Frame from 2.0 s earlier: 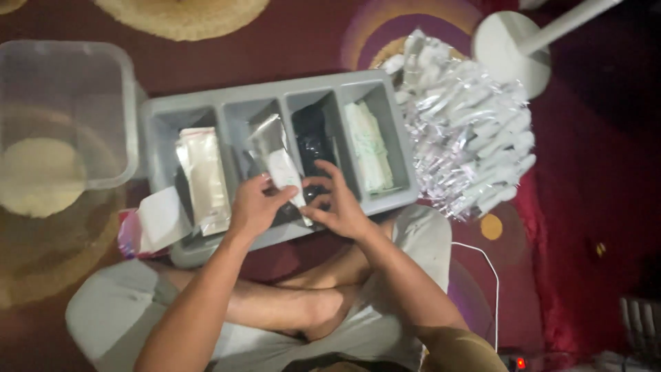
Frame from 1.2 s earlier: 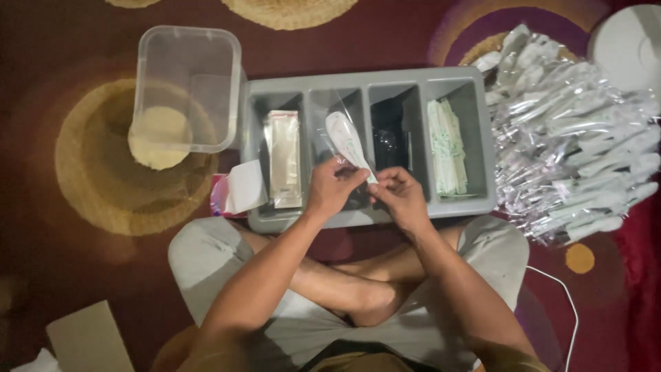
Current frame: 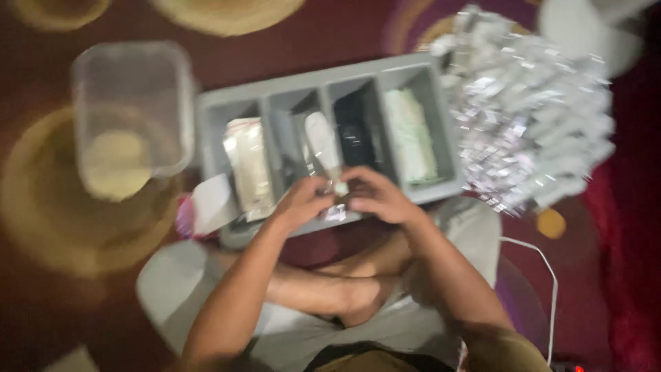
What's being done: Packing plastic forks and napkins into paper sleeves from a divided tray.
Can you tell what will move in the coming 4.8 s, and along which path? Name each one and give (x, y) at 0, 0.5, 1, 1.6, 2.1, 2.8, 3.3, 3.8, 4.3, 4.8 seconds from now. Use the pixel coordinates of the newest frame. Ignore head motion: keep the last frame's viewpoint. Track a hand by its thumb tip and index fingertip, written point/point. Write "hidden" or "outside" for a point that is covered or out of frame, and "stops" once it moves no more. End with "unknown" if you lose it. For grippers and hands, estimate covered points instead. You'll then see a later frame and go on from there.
cutlery set packed in clear sleeve: (325, 153) (460, 92) hidden hidden hidden hidden hidden hidden hidden hidden
white paper napkin: (211, 204) (211, 204) (211, 204) (219, 210) (216, 205) (329, 184) (395, 158) (493, 127) (487, 108) (463, 116)
left hand: (338, 199)/(333, 201) (338, 207)/(335, 194) (324, 187)/(319, 177) (212, 179)/(208, 169) (187, 182)/(191, 182) (312, 157)/(310, 153) (257, 163)/(250, 159) (386, 150)/(387, 145) (348, 144)/(344, 148) (364, 143)/(354, 132)
right hand: (351, 206)/(345, 185) (432, 136)/(445, 115) (426, 156)/(430, 153) (374, 185)/(372, 174) (370, 184)/(368, 173) (350, 182)/(337, 175) (402, 152)/(410, 135) (512, 132)/(513, 118) (495, 110)/(503, 101) (468, 121)/(473, 113)

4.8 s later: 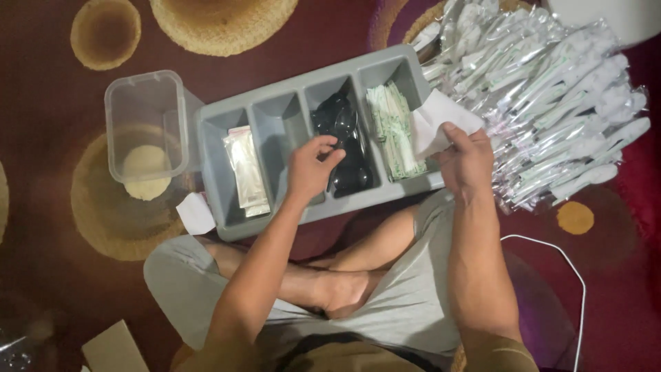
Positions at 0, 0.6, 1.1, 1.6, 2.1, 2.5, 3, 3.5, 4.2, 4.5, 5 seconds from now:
white paper napkin: (442, 122) (377, 155) (367, 164) (361, 168) (361, 168) (358, 163) (368, 174) (358, 176) (341, 163) (342, 163) (343, 157)
black plastic fork: hidden (365, 165) (362, 183) (357, 182) (360, 185) (360, 183) (364, 190) (358, 187) (346, 179) stops
left hand: (342, 154)/(334, 143) (361, 179)/(357, 171) (358, 186)/(357, 171) (357, 182)/(352, 192) (354, 196)/(351, 191) (358, 195)/(350, 188) (363, 207)/(356, 201) (359, 198)/(353, 196) (349, 181)/(344, 180) (349, 184)/(342, 177) (327, 148)/(321, 143)
right hand: (447, 126)/(453, 118) (375, 159)/(383, 144) (368, 176)/(376, 146) (359, 172)/(369, 142) (360, 175)/(369, 138) (359, 172)/(372, 130) (384, 145)/(386, 139) (373, 159)/(370, 146) (369, 188)/(359, 154) (358, 184)/(347, 165) (356, 183)/(350, 166)

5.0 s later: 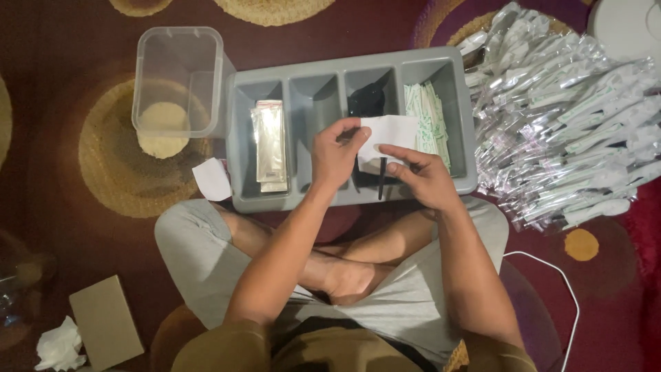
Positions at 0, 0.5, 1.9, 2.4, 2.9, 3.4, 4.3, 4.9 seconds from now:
white paper napkin: (387, 142) (387, 144) (368, 153) (375, 154) (385, 154) (393, 146) (398, 142) (398, 141)
black plastic fork: (383, 163) (378, 167) (365, 175) (362, 173) (380, 166) (386, 156) (393, 153) (392, 153)
left hand: (368, 131)/(361, 126) (376, 140)/(379, 135) (361, 137)/(358, 116) (374, 139)/(365, 113) (370, 172)/(368, 167) (361, 158)/(364, 168) (377, 172)/(373, 170) (383, 173)/(374, 168)
right hand: (391, 171)/(386, 154) (385, 175)/(380, 159) (373, 194)/(381, 132) (380, 195)/(374, 155) (402, 166)/(395, 141) (405, 153)/(407, 128) (397, 160)/(404, 123) (401, 166)/(404, 124)

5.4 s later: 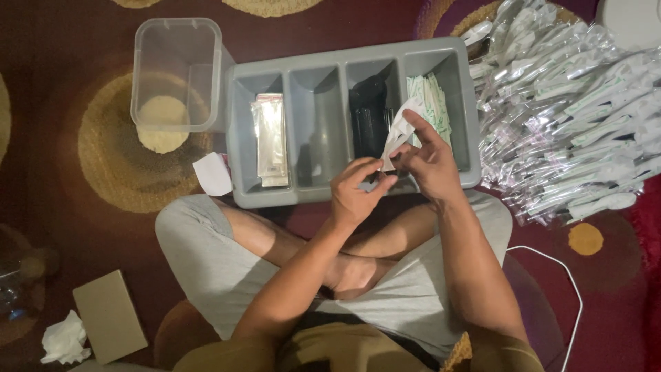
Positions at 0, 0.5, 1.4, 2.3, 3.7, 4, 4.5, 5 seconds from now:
white paper napkin: (401, 131) (401, 131) (398, 131) (400, 125) (552, 113) (563, 113) (552, 113) (482, 105)
black plastic fork: (396, 143) (395, 143) (393, 141) (394, 136) (540, 121) (552, 119) (540, 119) (473, 113)
toothpick in green-and-white wrapper: hidden hidden hidden hidden hidden hidden (468, 92) (467, 123)
left hand: (396, 177)/(383, 162) (383, 171)/(377, 164) (379, 160)/(380, 163) (379, 161)/(380, 160) (441, 135)/(430, 138) (439, 133)/(423, 134) (459, 102)/(465, 94) (451, 132)/(455, 123)
right hand: (403, 160)/(408, 115) (399, 154)/(411, 110) (387, 161)/(405, 113) (388, 155)/(415, 107) (528, 132)/(589, 92) (541, 129)/(598, 93) (522, 128)/(579, 97) (457, 136)/(502, 91)

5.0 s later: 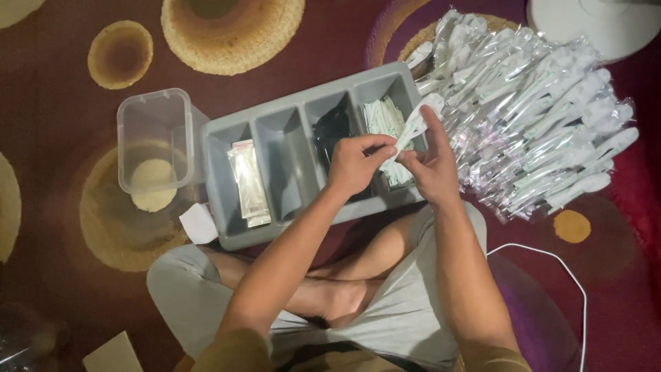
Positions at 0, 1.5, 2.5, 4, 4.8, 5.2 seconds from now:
white paper napkin: (415, 124) (367, 151) (354, 159) (331, 176) (321, 186) (334, 169)
black plastic fork: (409, 132) (365, 160) (353, 168) (331, 185) (322, 195) (332, 178)
toothpick in green-and-white wrapper: (405, 142) (361, 172) (350, 180) (331, 198) (322, 209) (329, 191)
clear plastic sleeve: hidden hidden hidden (199, 211) (283, 229) (297, 222)
left hand: (391, 152)/(392, 143) (251, 183)/(253, 183) (233, 184)/(236, 180) (180, 200)/(189, 189) (287, 226)/(292, 219) (286, 220)/(287, 205)
right hand: (400, 154)/(430, 110) (365, 165)/(375, 130) (352, 172)/(360, 138) (330, 191)/(331, 155) (320, 201)/(318, 166) (332, 182)/(340, 150)

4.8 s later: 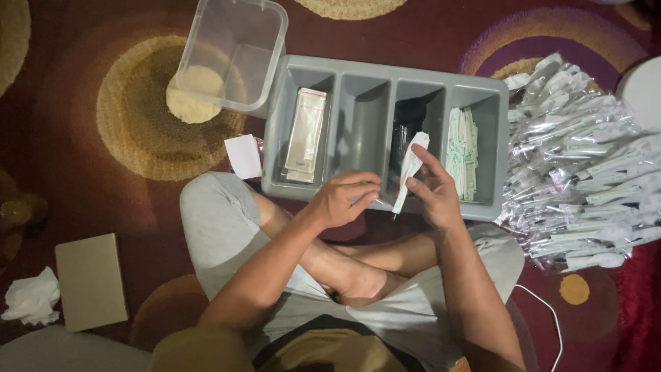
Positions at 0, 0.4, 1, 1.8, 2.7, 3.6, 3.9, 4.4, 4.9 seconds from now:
white paper napkin: (412, 167) (435, 156) (424, 164) (406, 184) (422, 171) (374, 196) (378, 196) (378, 195) (378, 186)
black plastic fork: (409, 177) (429, 165) (419, 172) (402, 192) (417, 178) (377, 205) (381, 204) (381, 202) (380, 193)
toothpick in green-and-white wrapper: (404, 190) (419, 176) (409, 188) (398, 208) (405, 193) (379, 216) (384, 216) (386, 213) (384, 206)
clear plastic sleeve: (368, 196) (378, 194) (377, 186) (372, 198) (366, 178) (350, 163) (356, 166) (364, 173) (367, 170)
left hand: (376, 195)/(380, 190) (366, 188)/(373, 173) (378, 199)/(383, 165) (381, 186)/(388, 186) (376, 166)/(373, 160) (363, 172)/(361, 165) (366, 178)/(362, 168) (371, 190)/(369, 179) (378, 195)/(368, 198)
right hand: (406, 181)/(416, 147) (428, 168)/(449, 140) (419, 179)/(441, 145) (400, 204)/(412, 165) (411, 188)/(434, 152) (382, 216)/(375, 186) (387, 219)/(390, 170) (390, 214)/(398, 163) (387, 205)/(409, 158)

